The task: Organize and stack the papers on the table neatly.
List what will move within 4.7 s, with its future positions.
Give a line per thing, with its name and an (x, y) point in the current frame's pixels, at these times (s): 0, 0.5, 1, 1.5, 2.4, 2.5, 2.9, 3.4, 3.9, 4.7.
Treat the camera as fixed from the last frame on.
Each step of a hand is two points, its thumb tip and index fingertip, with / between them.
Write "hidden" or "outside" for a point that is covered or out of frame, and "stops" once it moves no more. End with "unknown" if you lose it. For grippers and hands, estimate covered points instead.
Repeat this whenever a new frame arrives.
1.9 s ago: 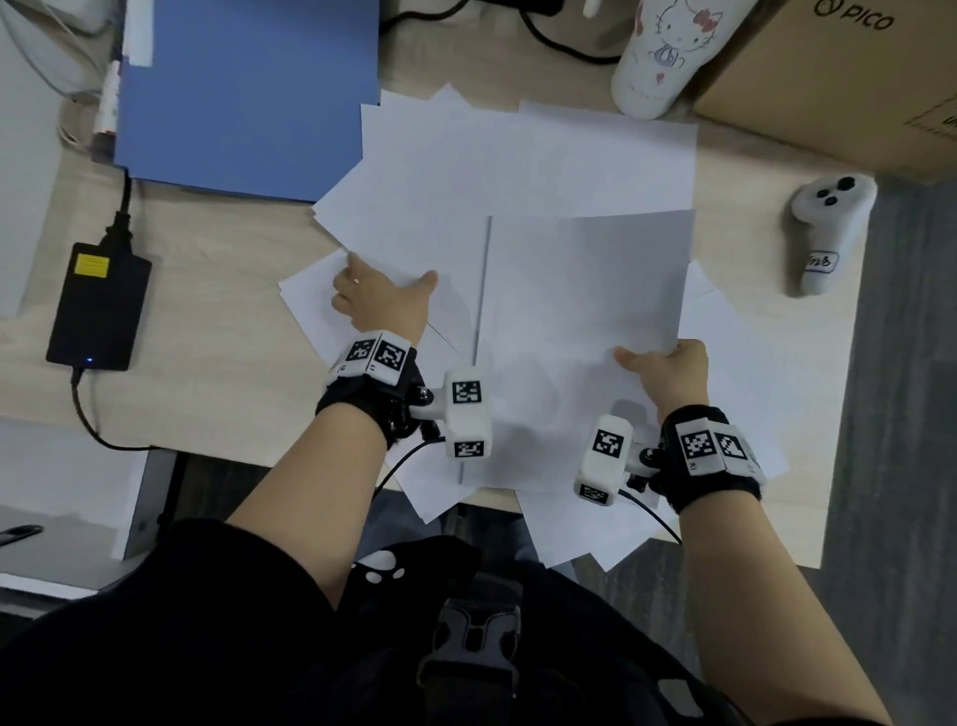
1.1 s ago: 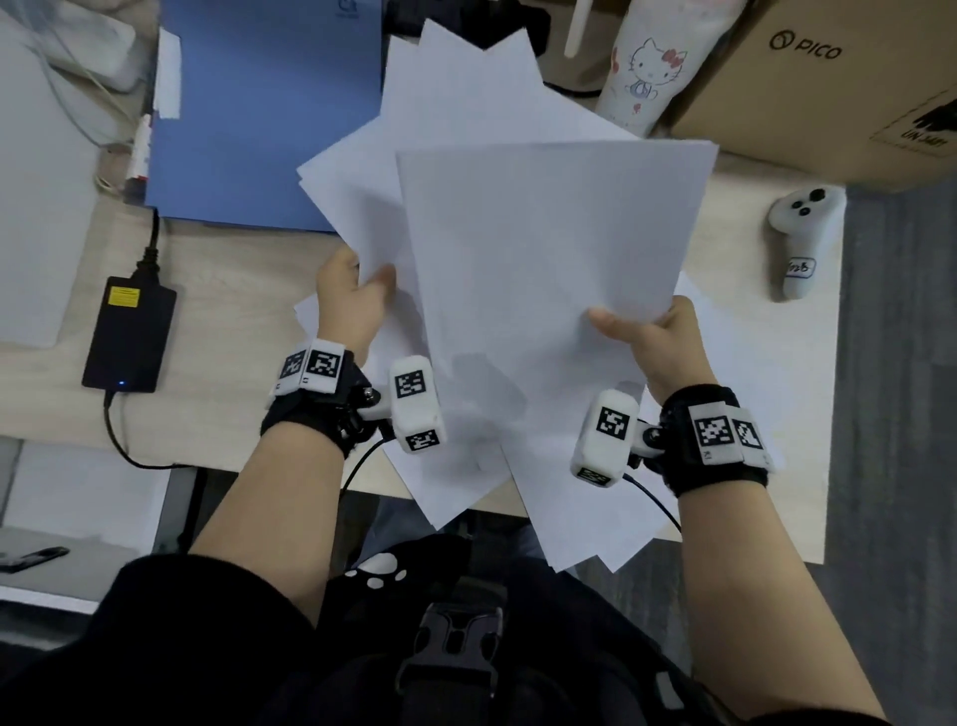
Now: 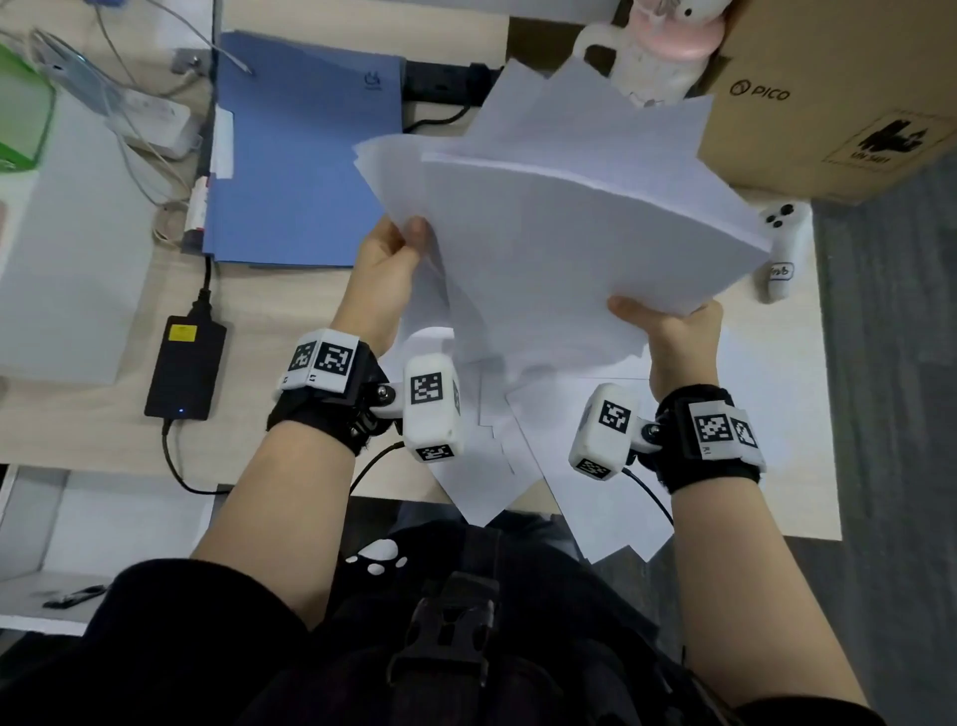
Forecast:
stack of white paper: (568, 254) (577, 285) (581, 281) (589, 314) (564, 281) (565, 275) (555, 281) (568, 256) (621, 338) (655, 469)
small bunch of white sheets: (576, 120) (594, 158) (540, 154) (510, 240) hidden hidden hidden hidden hidden hidden
left hand: (421, 221)/(438, 212) (458, 271)/(488, 225) (434, 262)/(467, 252) (480, 312)/(498, 281) (499, 260)/(491, 231) (506, 249)/(495, 222) (494, 279)/(485, 250) (499, 279)/(497, 265) (507, 334)/(523, 319) (555, 391)/(561, 361)
right hand: (604, 306)/(630, 282) (622, 320)/(651, 291) (632, 327)/(661, 306) (638, 333)/(656, 315) (609, 314)/(633, 280) (610, 299)/(640, 262) (591, 314)/(618, 279) (598, 305)/(616, 286) (648, 350)/(661, 351) (676, 496)/(693, 504)

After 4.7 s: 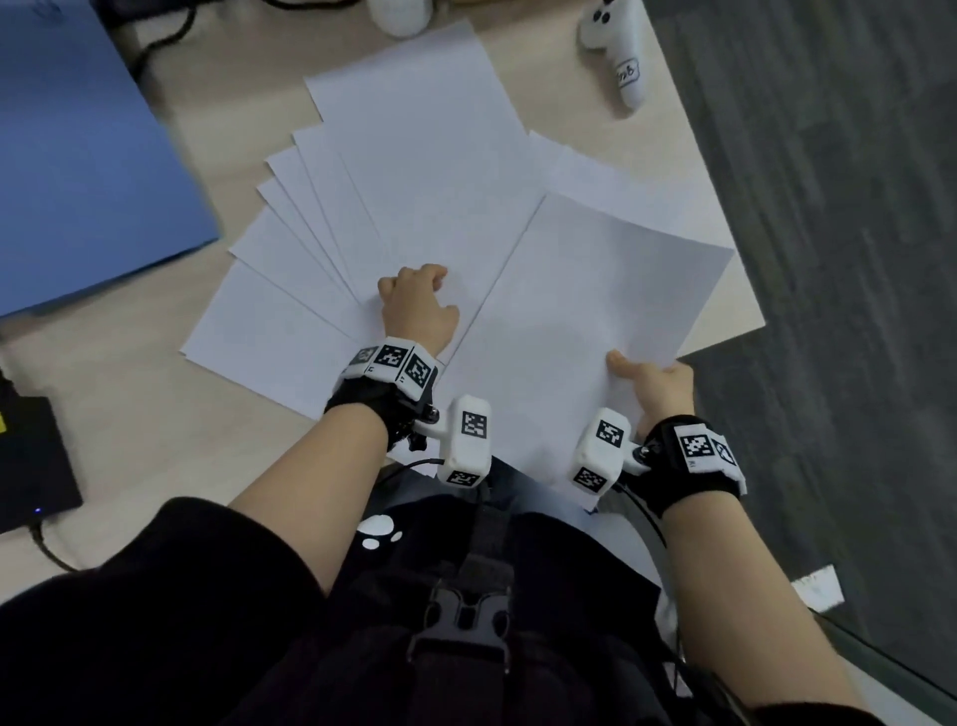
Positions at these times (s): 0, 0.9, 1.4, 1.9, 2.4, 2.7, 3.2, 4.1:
stack of white paper: (576, 337) (591, 314) (586, 311) (588, 309) (682, 335) (692, 351) (679, 353) (651, 265)
few white sheets: (426, 165) (425, 159) (409, 137) (375, 121) (550, 178) (556, 277) (556, 270) (385, 124)
left hand: (447, 303)/(442, 269) (426, 239)/(376, 247) (395, 233)/(380, 225) (327, 169)/(302, 161) (453, 239)/(440, 200) (486, 324)/(469, 310) (490, 301)/(448, 273) (324, 211)/(306, 190)
right hand: (602, 354)/(622, 354) (628, 325)/(637, 323) (629, 320)/(634, 324) (629, 321)/(632, 318) (694, 354)/(702, 364) (723, 382)/(721, 387) (708, 376)/(700, 375) (699, 294)/(686, 313)

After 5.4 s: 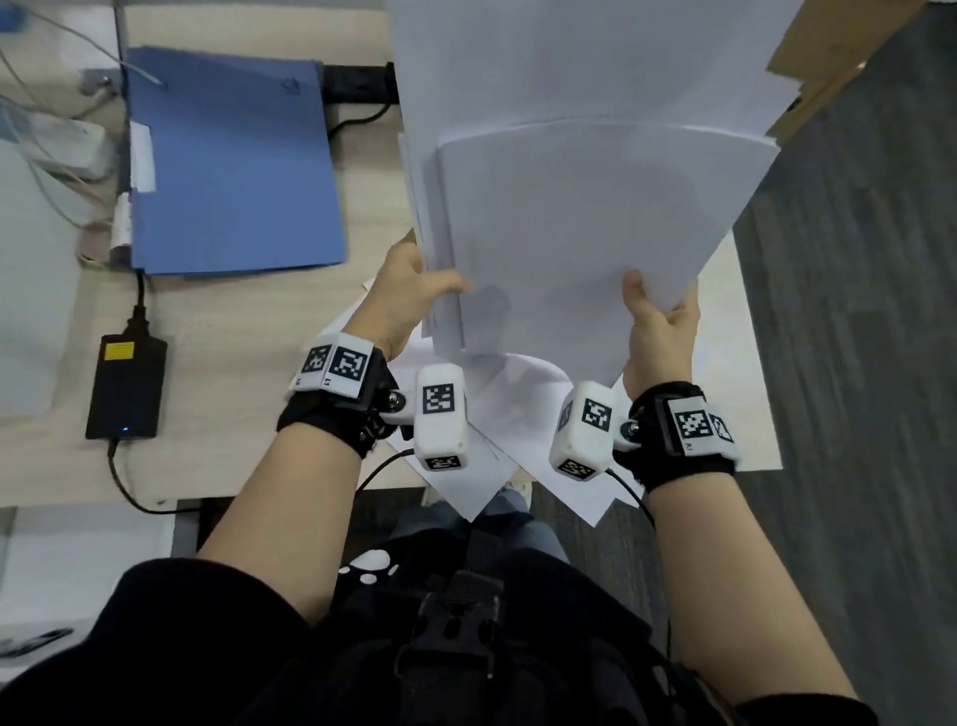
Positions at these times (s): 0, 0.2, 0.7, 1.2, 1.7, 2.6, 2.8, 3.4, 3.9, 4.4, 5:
stack of white paper: (568, 240) (562, 201) (539, 235) (523, 265) (517, 276) (497, 273) (503, 273) (499, 262) (513, 262) (443, 355) (313, 382)
few white sheets: (583, 67) (581, 48) (564, 94) (555, 161) hidden hidden hidden hidden hidden hidden hidden
left hand: (472, 273)/(479, 250) (454, 225)/(453, 207) (437, 221)/(443, 214) (448, 234)/(413, 208) (435, 117)/(432, 136) (421, 236)/(391, 206) (427, 253)/(423, 230) (421, 272)/(418, 252) (436, 288)/(429, 262) (349, 363)/(366, 363) (208, 397)/(225, 387)
right hand: (625, 273)/(653, 246) (625, 252)/(662, 225) (589, 258)/(609, 242) (570, 282)/(587, 252) (574, 276)/(597, 248) (551, 280)/(569, 251) (544, 281)/(565, 248) (540, 292)/(559, 255) (550, 294)/(557, 287) (472, 346)/(482, 331) (367, 376)/(378, 349)

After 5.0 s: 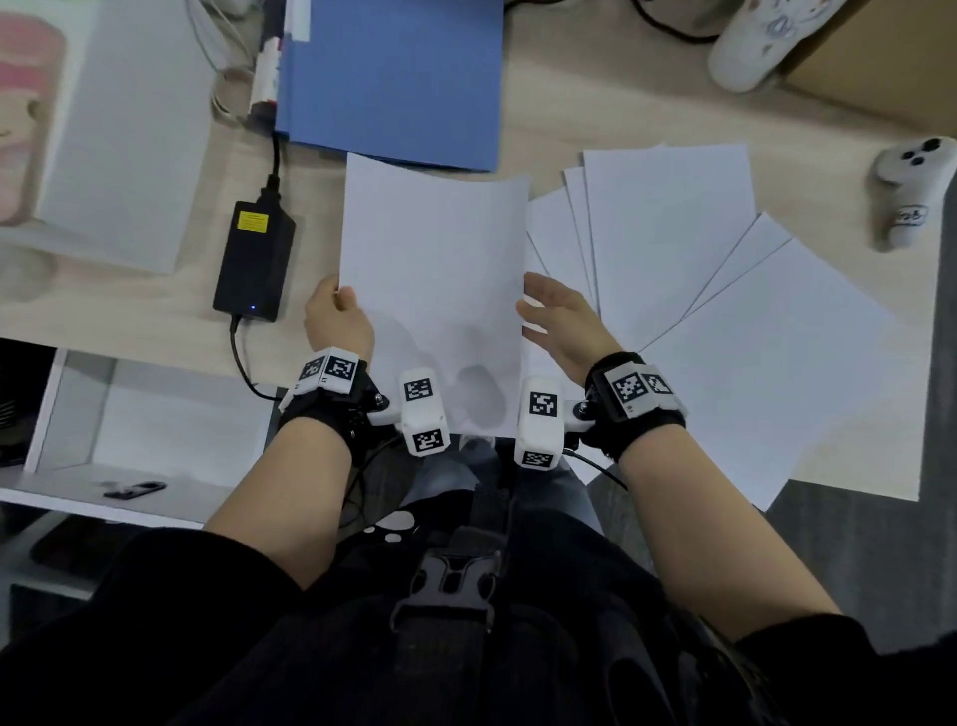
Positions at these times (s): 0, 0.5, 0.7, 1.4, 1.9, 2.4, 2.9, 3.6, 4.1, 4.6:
fanned bunch of white sheets: (688, 307) (688, 307) (688, 307) (713, 300) (697, 280) (728, 273) (727, 253) (809, 204) (800, 191) (858, 164)
left hand: (337, 293)/(351, 285) (449, 296)/(457, 261) (527, 302)/(539, 272) (605, 320)/(581, 271) (600, 328)/(558, 280) (631, 305)/(606, 253) (626, 281)/(590, 265) (682, 258)/(687, 240) (623, 248)/(622, 224) (629, 135)/(626, 170)
right hand: (515, 307)/(522, 279) (625, 329)/(630, 315) (702, 352)/(711, 344) (728, 373)/(818, 369) (716, 336)/(801, 318) (730, 342)/(807, 317) (746, 310)/(784, 298) (805, 250)/(787, 272) (847, 257)/(829, 267) (850, 264)/(865, 240)

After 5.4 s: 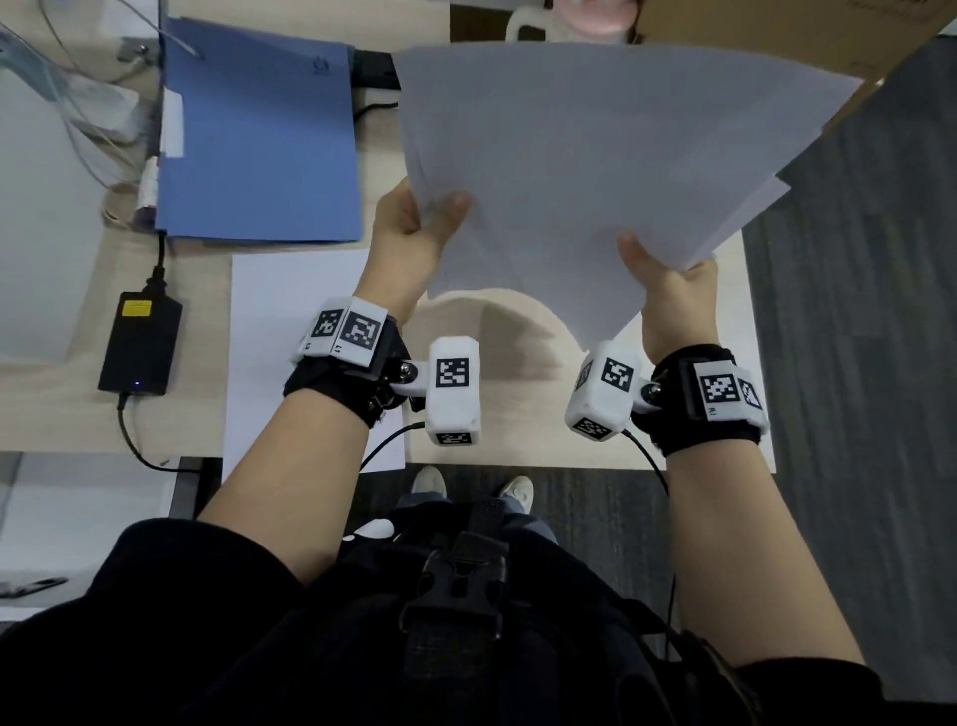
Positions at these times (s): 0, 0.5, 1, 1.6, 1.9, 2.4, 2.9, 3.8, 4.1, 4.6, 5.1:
stack of white paper: (284, 344) (284, 344) (284, 344) (284, 344) (284, 344) (284, 344) (284, 344) (335, 359) (341, 355) (318, 255) (283, 231)
fanned bunch of white sheets: (576, 180) (546, 236) (527, 255) (532, 257) (521, 274) (408, 334) (331, 350) (321, 353) hidden hidden hidden
left hand: (462, 200)/(463, 188) (470, 212)/(460, 185) (470, 254)/(457, 220) (462, 277)/(455, 266) (408, 292)/(403, 264) (297, 360)/(309, 318) (234, 363)/(251, 322) (241, 345)/(253, 332) (245, 346)/(241, 331) (207, 295)/(187, 272) (180, 251)/(176, 223)
right hand: (617, 243)/(631, 227) (599, 259)/(615, 243) (578, 286)/(593, 262) (569, 301)/(576, 286) (563, 296)/(571, 277) (483, 332)/(485, 295) (406, 340)/(412, 306) (373, 349)/(390, 323) (371, 350)/(407, 332) (354, 278)/(375, 249) (306, 264)/(316, 243)

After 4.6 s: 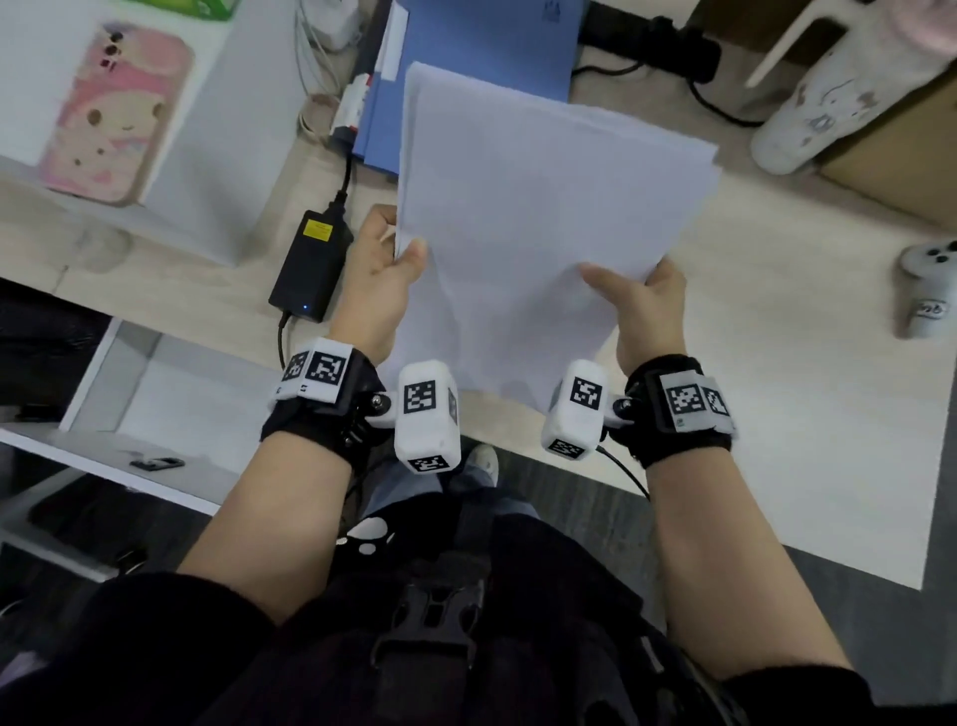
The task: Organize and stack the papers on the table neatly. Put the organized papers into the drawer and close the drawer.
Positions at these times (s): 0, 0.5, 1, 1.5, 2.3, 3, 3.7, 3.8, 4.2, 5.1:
stack of white paper: (531, 232) (505, 198) (499, 215) (496, 236) (398, 379) (291, 435) (183, 505) (193, 503) (202, 513) (173, 505)
white desk drawer: (165, 419) (165, 419) (165, 419) (165, 419) (165, 419) (165, 419) (165, 419) (165, 419) (165, 419) (206, 389)
left hand: (423, 248)/(421, 223) (418, 198)/(414, 165) (433, 221)/(415, 177) (426, 257)/(429, 251) (293, 375)/(291, 402) (167, 441)/(196, 432) (72, 473)/(105, 465) (93, 475)/(120, 458) (111, 474)/(133, 471) (86, 477)/(104, 475)
right hand: (579, 272)/(602, 244) (556, 250)/(570, 230) (543, 268)/(567, 239) (532, 290)/(557, 271) (435, 381)/(463, 366) (333, 438)/(346, 402) (233, 501)/(252, 477) (236, 505)/(259, 480) (249, 511)/(279, 491) (226, 497)/(247, 486)

